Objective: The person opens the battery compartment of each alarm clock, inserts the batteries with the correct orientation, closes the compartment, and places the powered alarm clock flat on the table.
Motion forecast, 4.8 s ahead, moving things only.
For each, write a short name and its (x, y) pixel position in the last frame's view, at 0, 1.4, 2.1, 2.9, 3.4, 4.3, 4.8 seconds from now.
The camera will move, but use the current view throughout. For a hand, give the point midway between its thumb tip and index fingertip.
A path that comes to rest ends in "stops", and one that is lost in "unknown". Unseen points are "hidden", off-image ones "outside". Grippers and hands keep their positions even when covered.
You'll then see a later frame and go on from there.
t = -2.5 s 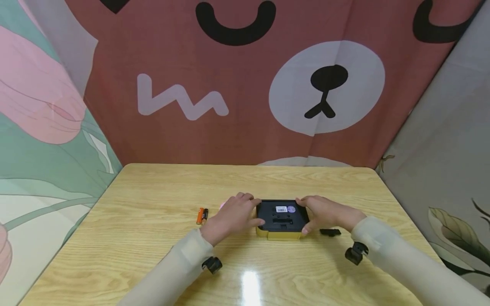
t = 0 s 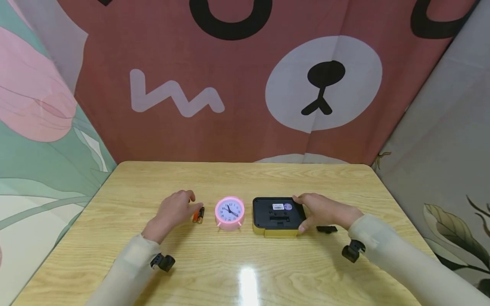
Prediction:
orange battery: (195, 217) (195, 209) (196, 204) (203, 198) (210, 195) (228, 194) (242, 199)
left hand: (200, 205) (193, 213) (195, 208) (204, 202) (212, 200) (230, 199) (242, 204)

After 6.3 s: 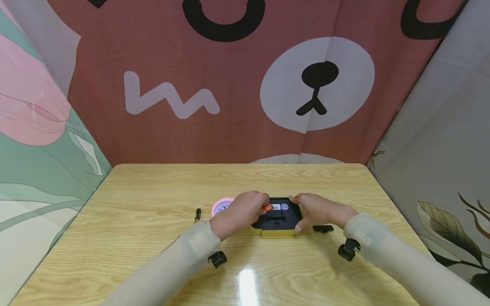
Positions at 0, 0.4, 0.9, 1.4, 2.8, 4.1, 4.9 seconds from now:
orange battery: (267, 207) (273, 210) (278, 215) (280, 218) (277, 219) stops
left hand: (268, 212) (275, 213) (280, 215) (279, 217) (275, 217) (281, 215) (282, 215)

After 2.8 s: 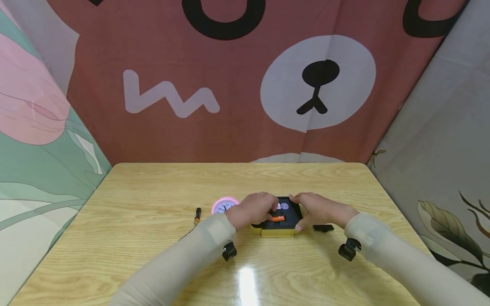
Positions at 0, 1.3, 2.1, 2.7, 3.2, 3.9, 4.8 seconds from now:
left hand: (275, 217) (281, 214) (282, 215) (275, 217) (276, 217) (275, 211) (263, 213)

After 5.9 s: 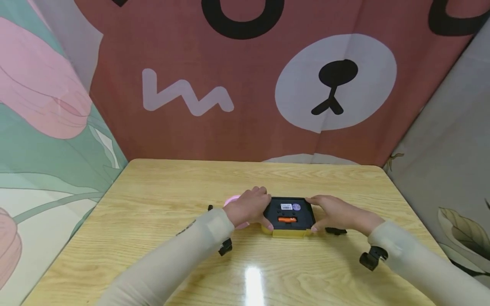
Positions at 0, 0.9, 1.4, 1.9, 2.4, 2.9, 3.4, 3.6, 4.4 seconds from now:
black battery cover: (335, 230) (335, 230) (334, 229) (333, 225) (332, 221) (327, 218) (321, 217) (319, 217) (302, 218)
right hand: (309, 215) (338, 237) (342, 237) (341, 231) (340, 228) (337, 223) (331, 224) (328, 224) (313, 225)

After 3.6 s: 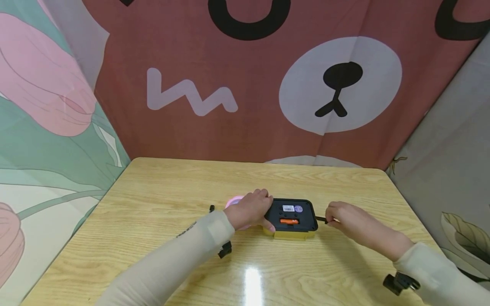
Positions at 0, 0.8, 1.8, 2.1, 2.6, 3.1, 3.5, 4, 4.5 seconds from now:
black battery cover: (322, 219) (304, 220) (292, 221) (290, 220) (286, 221) stops
right hand: (331, 226) (315, 227) (303, 228) (300, 227) (294, 226) stops

